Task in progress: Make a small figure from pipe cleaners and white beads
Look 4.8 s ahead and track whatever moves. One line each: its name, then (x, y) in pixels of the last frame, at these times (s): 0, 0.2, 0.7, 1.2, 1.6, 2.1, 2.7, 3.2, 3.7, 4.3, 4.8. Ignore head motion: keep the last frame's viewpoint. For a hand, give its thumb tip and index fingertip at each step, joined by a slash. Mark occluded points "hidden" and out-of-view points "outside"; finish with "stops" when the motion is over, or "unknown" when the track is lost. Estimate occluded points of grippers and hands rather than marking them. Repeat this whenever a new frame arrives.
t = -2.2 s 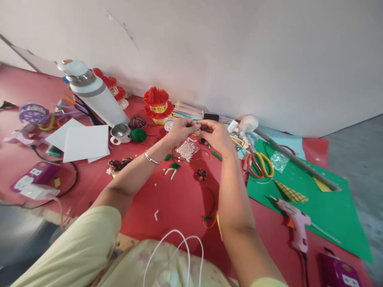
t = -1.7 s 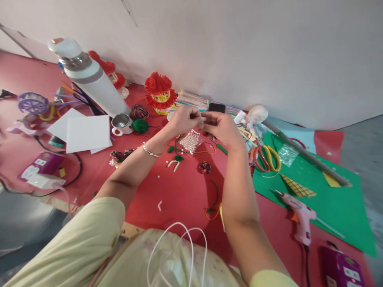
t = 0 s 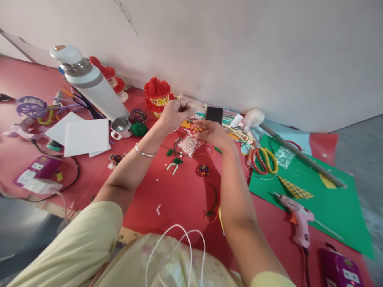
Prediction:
thin thread strung with white beads: (193, 126) (191, 129) (191, 129) (192, 130) (190, 134) (190, 132) (195, 124) stops
left hand: (195, 110)/(188, 116) (196, 105)/(185, 113) (192, 98)/(183, 108) (197, 124)/(192, 124) (179, 154)/(180, 155) (181, 151)/(182, 154) (192, 117)/(191, 118) (193, 116)/(190, 119) (193, 114)/(191, 118) (194, 110)/(192, 117) (195, 110)/(191, 117)
right hand: (195, 136)/(192, 123) (193, 136)/(190, 130) (196, 135)/(193, 130) (194, 126)/(195, 128) (195, 135)/(196, 138) (197, 136)/(196, 138) (199, 120)/(199, 125) (198, 119)/(198, 124) stops

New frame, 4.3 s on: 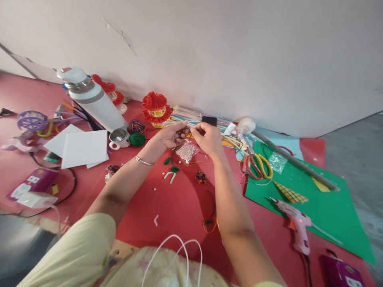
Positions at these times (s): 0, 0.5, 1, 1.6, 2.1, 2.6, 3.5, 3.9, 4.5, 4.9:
left hand: (189, 121)/(188, 127) (190, 120)/(187, 127) (189, 123)/(187, 127) (190, 131)/(188, 130) (175, 148)/(179, 151) (184, 124)/(185, 123) (183, 127)/(185, 127) (183, 129)/(186, 127) (184, 129)/(187, 128) (189, 126)/(185, 132)
right hand: (192, 129)/(192, 133) (191, 128)/(191, 132) (193, 128)/(193, 132) (203, 125)/(201, 129) (194, 131)/(194, 135) (193, 126)/(193, 130) (188, 128)/(188, 133) (189, 130)/(189, 134) (188, 130)/(187, 135) (188, 128)/(189, 131)

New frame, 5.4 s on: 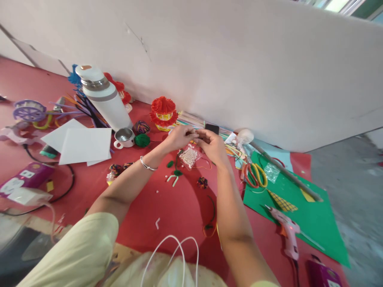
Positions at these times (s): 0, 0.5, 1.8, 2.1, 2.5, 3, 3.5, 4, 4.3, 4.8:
thin thread strung with white beads: (195, 138) (187, 146) (190, 142) (192, 142) (199, 138) stops
left hand: (196, 135)/(190, 140) (188, 134)/(183, 138) (197, 133)/(196, 133) (195, 137)/(197, 131) (201, 136)/(200, 134) (202, 135)/(199, 139) (202, 136)/(199, 140) (202, 134)/(193, 140) stops
right hand: (195, 139)/(194, 132) (184, 166)/(182, 165) (189, 162)/(183, 163) (205, 141)/(202, 138) (206, 132)/(206, 130) (203, 133)/(204, 132) (202, 131)/(203, 132) (198, 131)/(199, 132) stops

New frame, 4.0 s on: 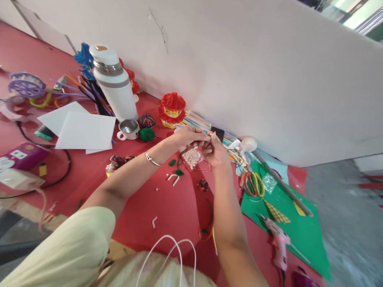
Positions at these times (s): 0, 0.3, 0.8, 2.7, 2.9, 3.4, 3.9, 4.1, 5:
left hand: (214, 137)/(203, 142) (213, 137)/(202, 142) (214, 138)/(205, 142) (212, 137)/(210, 139) (210, 137)/(208, 139) (209, 137)/(208, 138) (208, 140)/(207, 141) (209, 140)/(208, 141) (212, 139)/(211, 140)
right hand: (209, 133)/(209, 134) (210, 132)/(209, 134) (211, 135)/(208, 134) (212, 137)/(211, 137) (211, 137)/(211, 136) (213, 136)/(213, 135) (217, 132)/(217, 133) (220, 132)/(218, 134) (213, 136)/(213, 131)

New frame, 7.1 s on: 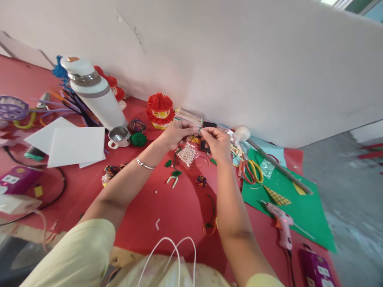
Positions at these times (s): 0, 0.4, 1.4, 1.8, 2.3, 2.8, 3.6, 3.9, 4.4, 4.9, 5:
thin thread strung with white beads: (198, 132) (197, 134) (196, 139) (195, 140) stops
left hand: (201, 129)/(196, 133) (200, 132)/(197, 132) (199, 129)/(194, 131) (201, 130)/(195, 133) (201, 131)/(193, 135) (196, 128)/(193, 131) (180, 140)/(185, 141) (181, 139)/(185, 140) (177, 146)/(178, 145) (181, 142)/(181, 144) (181, 142)/(181, 143)
right hand: (203, 130)/(201, 131) (200, 131)/(198, 132) (200, 133)/(199, 136) (201, 133)/(198, 134) (199, 135)/(194, 131) (198, 136)/(195, 134) (205, 129)/(204, 132) (210, 128)/(208, 131) (210, 128)/(208, 131) (204, 131)/(203, 134) (204, 131)/(202, 134)

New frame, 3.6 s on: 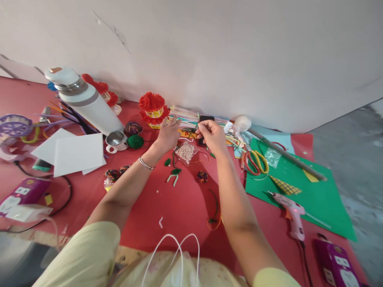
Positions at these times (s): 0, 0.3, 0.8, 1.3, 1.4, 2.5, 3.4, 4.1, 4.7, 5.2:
left hand: (176, 138)/(182, 138) (177, 137)/(181, 137) (173, 144)/(174, 143) (178, 140)/(178, 141) (177, 139)/(178, 141) (181, 125)/(181, 124) (169, 120)/(168, 126) (191, 124)/(191, 126) (188, 131)/(191, 128) (199, 136)/(198, 134)
right hand: (198, 123)/(198, 127) (202, 122)/(202, 125) (203, 122)/(202, 125) (197, 126)/(197, 129) (197, 126)/(196, 129) (194, 127)/(193, 130) (215, 117)/(213, 121) (202, 127)/(200, 128) (193, 134)/(193, 137) (194, 132)/(194, 132)

